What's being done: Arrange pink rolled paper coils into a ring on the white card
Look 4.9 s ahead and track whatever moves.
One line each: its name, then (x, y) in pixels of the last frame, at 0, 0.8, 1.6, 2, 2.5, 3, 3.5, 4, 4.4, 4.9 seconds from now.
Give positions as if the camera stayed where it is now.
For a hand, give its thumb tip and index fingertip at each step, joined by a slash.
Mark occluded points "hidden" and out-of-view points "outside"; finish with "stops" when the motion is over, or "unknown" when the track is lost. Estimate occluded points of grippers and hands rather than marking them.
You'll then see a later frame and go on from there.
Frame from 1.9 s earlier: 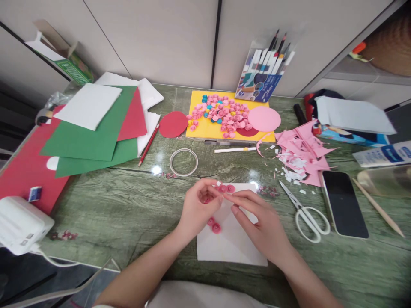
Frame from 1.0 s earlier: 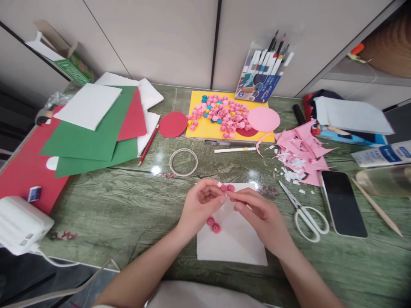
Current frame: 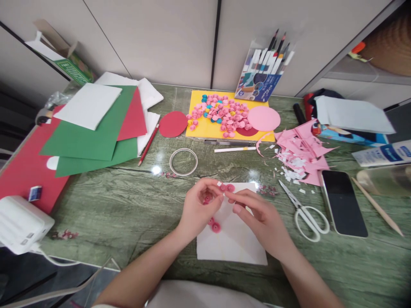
left hand: (222, 196)/(219, 186) (222, 197)/(221, 187) (220, 198)/(221, 188) (219, 196)/(219, 186) (219, 196)/(221, 188) (220, 198)/(222, 188) (220, 198)/(223, 187) (223, 201)/(226, 192) (221, 199)/(224, 191) (222, 197)/(219, 189)

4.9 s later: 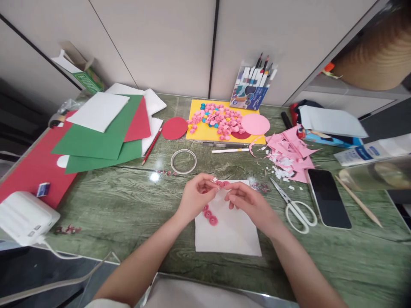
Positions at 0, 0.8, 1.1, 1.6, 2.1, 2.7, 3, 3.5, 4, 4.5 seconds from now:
pink rolled paper coil: hidden hidden hidden (194, 123) (238, 211) (235, 209) (232, 207) stops
small white piece of double-sided tape: (215, 180) (208, 174) (213, 180) (223, 190) (234, 202) (227, 199) stops
left hand: (218, 190)/(216, 183) (214, 185)/(209, 176) (196, 145)/(194, 139) (201, 125)/(198, 120) (242, 221)/(235, 202) (236, 212)/(229, 200) stops
right hand: (229, 196)/(225, 190) (270, 176)/(281, 160) (298, 172)/(303, 151) (296, 175)/(312, 155) (246, 218)/(250, 197) (244, 212)/(242, 200) (248, 213)/(233, 208) (246, 213)/(231, 207) stops

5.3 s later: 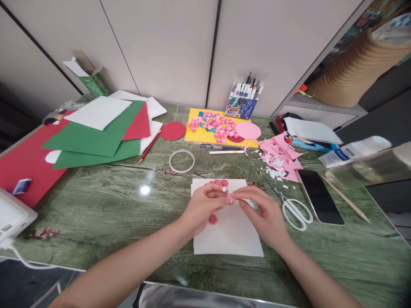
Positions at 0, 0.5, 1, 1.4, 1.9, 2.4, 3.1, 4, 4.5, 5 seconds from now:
pink rolled paper coil: (230, 198) (229, 198) (230, 198) (229, 199) (230, 194) (230, 187) (225, 183) stops
small white piece of double-sided tape: (225, 189) (224, 189) (224, 189) (223, 188) (221, 185) (221, 182) stops
left hand: (237, 200)/(226, 193) (236, 200)/(226, 192) (236, 200)/(225, 192) (235, 199)/(225, 192) (227, 196)/(224, 186) (229, 195)/(224, 184) (225, 188)/(219, 182) stops
right hand: (241, 201)/(232, 199) (245, 202)/(232, 197) (245, 203)/(231, 197) (242, 205)/(228, 197) (242, 199)/(226, 197) (243, 198)/(227, 190) (224, 223)/(227, 185) (231, 211)/(226, 185) (234, 212)/(225, 187) (241, 202)/(227, 189)

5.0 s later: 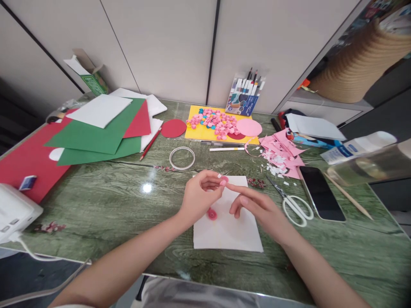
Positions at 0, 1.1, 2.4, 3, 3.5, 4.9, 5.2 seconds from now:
pink rolled paper coil: (223, 181) (229, 190) (237, 181) (231, 181) stops
left hand: (225, 185)/(220, 179) (231, 193)/(227, 184) (217, 190)/(229, 180) (216, 190)/(228, 178) (216, 190)/(230, 178) (232, 205)/(241, 188) (234, 209)/(241, 190)
right hand: (240, 198)/(226, 185) (246, 187)/(244, 197) (241, 182)/(243, 189) (236, 182)/(239, 188) (237, 181)/(239, 187) (246, 171)/(244, 173) (246, 171)/(244, 174)

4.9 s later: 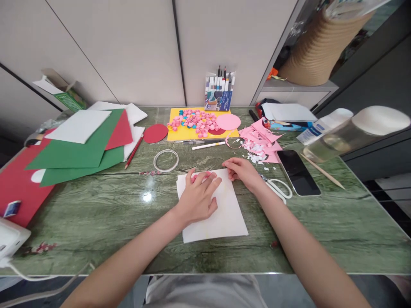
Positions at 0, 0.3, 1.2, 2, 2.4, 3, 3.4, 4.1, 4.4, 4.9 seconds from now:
pink rolled paper coil: hidden hidden hidden (205, 133) (201, 134) (208, 169) (211, 184) (209, 192) (210, 193) (211, 189)
small white piece of double-sided tape: hidden hidden hidden (192, 166) (191, 165) (192, 169) (202, 177) hidden hidden hidden
left hand: (215, 198)/(221, 180) (217, 200)/(222, 182) (210, 192)/(217, 175) (194, 173)/(194, 170) (192, 174)/(192, 169) (192, 173)/(192, 172) (209, 184)/(204, 180) (217, 196)/(213, 175) (219, 201)/(214, 176) (214, 190)/(212, 176)
right hand: (225, 164)/(224, 166) (225, 164)/(224, 166) (223, 166)/(223, 169) (205, 132)/(204, 130) (205, 134)/(202, 131) (218, 171)/(208, 167) (222, 188)/(209, 189) (212, 192)/(214, 191) (211, 193)/(216, 197) (218, 185)/(222, 181)

